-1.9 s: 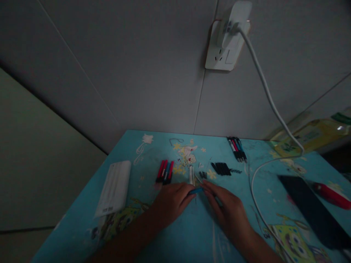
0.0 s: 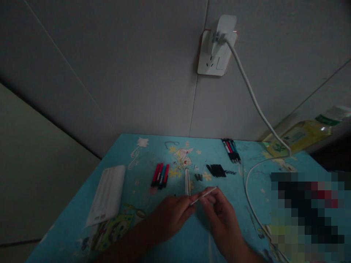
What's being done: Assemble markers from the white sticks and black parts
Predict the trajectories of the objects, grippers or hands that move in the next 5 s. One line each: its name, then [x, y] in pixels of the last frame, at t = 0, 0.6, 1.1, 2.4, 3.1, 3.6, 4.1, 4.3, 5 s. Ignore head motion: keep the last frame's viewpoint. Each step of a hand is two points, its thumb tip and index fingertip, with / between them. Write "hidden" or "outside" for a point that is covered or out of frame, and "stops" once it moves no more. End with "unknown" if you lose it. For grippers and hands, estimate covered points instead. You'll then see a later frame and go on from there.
white refill stick: [203, 196] [198, 201] [197, 203] hidden hidden hidden hidden hidden hidden
left hand: [195, 210]/[200, 200] [193, 208]/[189, 206] [192, 209]/[192, 206] [187, 195]/[187, 197] [186, 195]/[191, 188] stops
right hand: [202, 198]/[200, 198] [196, 201]/[194, 202] [196, 201]/[194, 205] [214, 172]/[214, 170] [207, 181]/[204, 173] [207, 180]/[205, 174] [210, 178]/[206, 175] [211, 181]/[204, 178] [200, 192]/[194, 188]

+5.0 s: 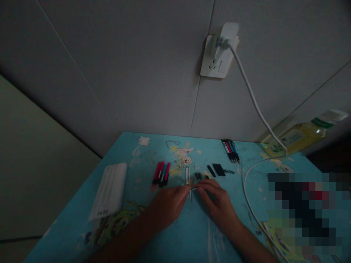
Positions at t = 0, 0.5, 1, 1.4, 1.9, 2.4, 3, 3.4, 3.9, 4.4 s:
black pen grip: [208, 178] [211, 182] [206, 183] [202, 187] [200, 188] [196, 196] [194, 194] [194, 200] stops
left hand: [187, 195]/[193, 189] [183, 194]/[193, 186] [188, 195]/[192, 192] [188, 195]/[189, 196] [188, 196]/[188, 197] [189, 202]/[187, 201] [187, 198]/[187, 199] [190, 205]/[189, 202] [189, 206]/[189, 204] [190, 205]/[191, 201]
right hand: [201, 190]/[194, 186] [211, 185]/[208, 175] [207, 184]/[207, 187] [203, 189]/[202, 186] [201, 190]/[200, 187] [195, 200]/[195, 195] [197, 202]/[196, 198] [198, 200]/[199, 208] [199, 199]/[202, 209] [226, 169]/[224, 166]

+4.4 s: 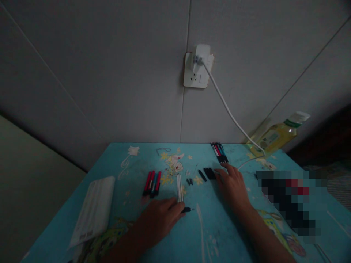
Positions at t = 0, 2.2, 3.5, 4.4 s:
blue pen barrel: hidden hidden [158, 205] [175, 210]
black pen grip: [186, 210] [183, 206] [190, 225] [183, 226]
left hand: [182, 213]/[183, 209] [177, 208]/[182, 201] [184, 223]/[186, 223] [169, 202]/[159, 182]
right hand: [215, 172]/[213, 169] [187, 207]/[189, 215] unknown

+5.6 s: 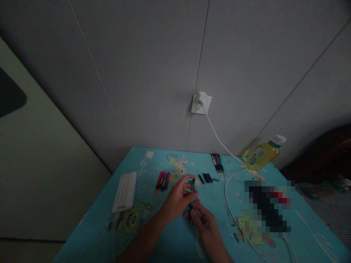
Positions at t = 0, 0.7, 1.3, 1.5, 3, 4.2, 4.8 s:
blue pen barrel: [192, 199] [192, 195] [219, 166] [220, 159] [222, 161] stops
black pen grip: [190, 216] [191, 207] hidden hidden hidden [225, 169] [225, 169]
left hand: [198, 194]/[195, 178] [195, 190]/[191, 177] [183, 198]/[185, 195] [180, 210]/[183, 210] [182, 215]/[185, 217] [181, 215]/[183, 218] [178, 213]/[179, 216]
right hand: [192, 210]/[187, 213] [193, 207]/[188, 210] [218, 177]/[216, 175] [224, 167]/[222, 166] [226, 168]/[225, 166] [184, 201]/[182, 196] [190, 197]/[190, 199]

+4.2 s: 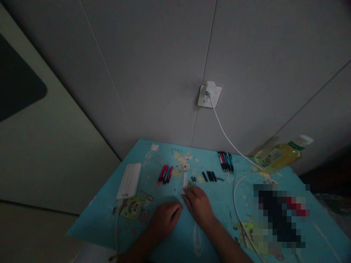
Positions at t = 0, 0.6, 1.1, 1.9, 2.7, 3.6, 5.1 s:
white refill stick: [186, 180] [191, 182] [189, 179] [182, 178] [178, 181] [188, 183] [192, 189]
left hand: [181, 209]/[183, 213] [178, 207]/[179, 210] [179, 209]/[181, 213] [187, 186]/[190, 189] [180, 181]/[183, 186] [186, 187]/[189, 191] [189, 191]/[193, 195]
right hand: [185, 196]/[183, 190] [191, 193]/[191, 195] [192, 189]/[192, 193] [195, 190]/[194, 191] [194, 185]/[191, 182] [203, 182]/[200, 180] [201, 186]/[202, 178]

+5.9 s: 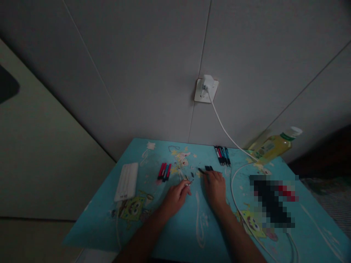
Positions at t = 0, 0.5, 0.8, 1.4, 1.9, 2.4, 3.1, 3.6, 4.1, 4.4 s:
white refill stick: [188, 184] [189, 187] [189, 186] [187, 185] [187, 185] [182, 188] [178, 187] [200, 169] stops
black pen grip: [202, 171] [202, 174] [200, 176] [195, 182] [192, 184] [188, 188] [188, 188] [208, 175] [208, 179] hidden
left hand: [189, 188]/[192, 185] [190, 189]/[194, 186] [190, 188]/[194, 186] [189, 187]/[191, 188] [189, 187]/[193, 183] [184, 185]/[186, 188] [172, 179]/[178, 177] [172, 172]/[174, 168] [169, 174]/[170, 170] [169, 174]/[169, 173]
right hand: [204, 176]/[203, 173] [201, 180]/[198, 176] [200, 181]/[198, 182] [193, 185]/[194, 189] [194, 186]/[192, 187] [192, 189]/[191, 188] [194, 190]/[190, 188] [211, 180]/[209, 178] [210, 184]/[211, 180] [205, 181]/[204, 179]

